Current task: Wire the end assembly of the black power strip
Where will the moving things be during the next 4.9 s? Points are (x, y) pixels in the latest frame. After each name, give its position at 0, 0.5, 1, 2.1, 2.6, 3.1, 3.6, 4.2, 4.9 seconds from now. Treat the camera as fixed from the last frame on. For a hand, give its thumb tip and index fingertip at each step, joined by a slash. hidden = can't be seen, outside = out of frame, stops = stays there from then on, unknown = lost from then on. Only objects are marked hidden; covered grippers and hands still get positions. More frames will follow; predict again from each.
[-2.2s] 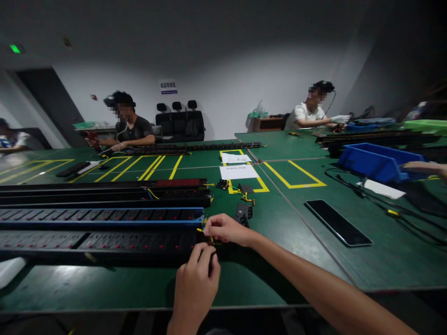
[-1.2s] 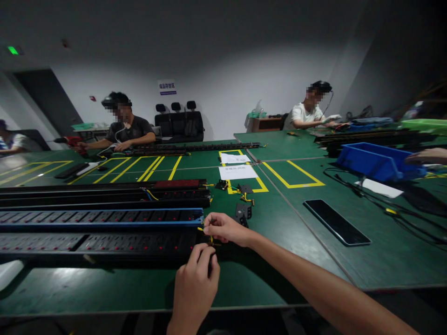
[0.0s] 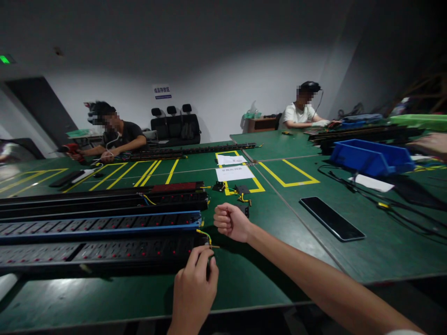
right hand: (218, 208)/(228, 214) (233, 194)/(239, 203) (209, 226)/(209, 224) (210, 238)/(207, 237) (210, 241)/(210, 239) stops

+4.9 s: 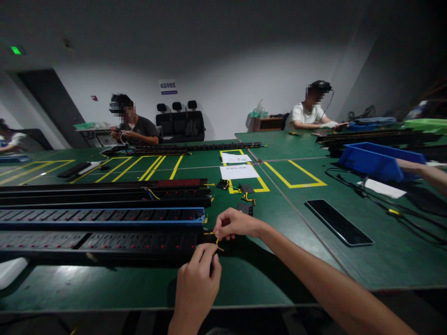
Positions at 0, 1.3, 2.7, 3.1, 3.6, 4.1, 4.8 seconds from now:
left hand: (214, 256)/(219, 247) (212, 256)/(217, 250) (210, 258)/(216, 258) stops
right hand: (216, 238)/(216, 235) (208, 232)/(207, 230) (204, 234)/(205, 236) stops

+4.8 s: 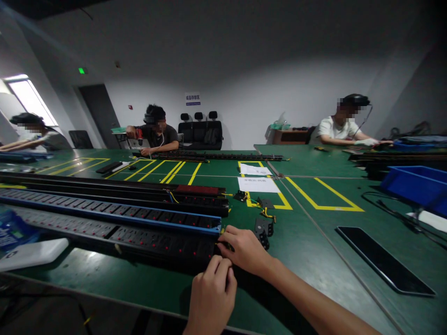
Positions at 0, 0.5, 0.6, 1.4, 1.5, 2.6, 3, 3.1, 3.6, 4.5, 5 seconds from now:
black plastic end cap: (263, 239) (263, 239) (260, 238) (259, 239) (259, 240) (253, 239) (254, 241) (253, 241) (251, 244) (246, 248) (243, 250)
left hand: (226, 270)/(232, 271) (228, 268)/(234, 265) (228, 268)/(234, 265) (228, 268)/(233, 263) (228, 268)/(232, 262) (228, 268)/(235, 256) stops
right hand: (221, 244)/(219, 243) (257, 214)/(259, 217) (260, 217)/(262, 220) (258, 219)/(258, 222) (256, 221)/(258, 223) (252, 233)/(251, 234) (257, 236)/(250, 233) (256, 236)/(249, 233) (249, 246)/(252, 243) (248, 252)/(260, 252) (244, 254)/(256, 255)

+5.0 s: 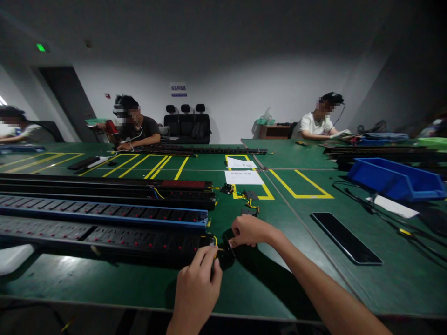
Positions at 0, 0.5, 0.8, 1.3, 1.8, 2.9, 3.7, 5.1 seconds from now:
black plastic end cap: (228, 242) (226, 243) (225, 243) (225, 242) (224, 243) (224, 246) (219, 247) (218, 247)
right hand: (230, 245)/(241, 245) (226, 247)/(237, 242) (225, 248)/(237, 242) (224, 247)/(236, 242) (224, 248)/(236, 242) (228, 256)/(237, 243) (224, 253)/(236, 240) (223, 251)/(234, 238)

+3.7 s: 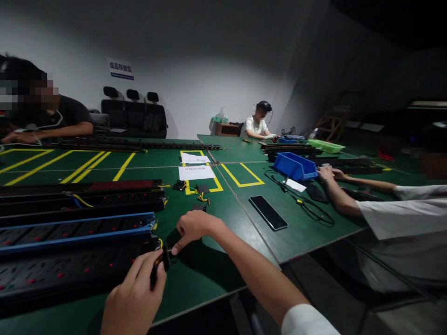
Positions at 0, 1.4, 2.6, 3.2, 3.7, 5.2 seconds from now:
black plastic end cap: (168, 252) (166, 252) (167, 254) (165, 257) (164, 259) (164, 264)
right hand: (172, 257)/(187, 240) (172, 255)/(186, 238) (168, 260)/(181, 247) (172, 264)/(172, 258) (169, 260)/(169, 260) (174, 258)/(174, 267)

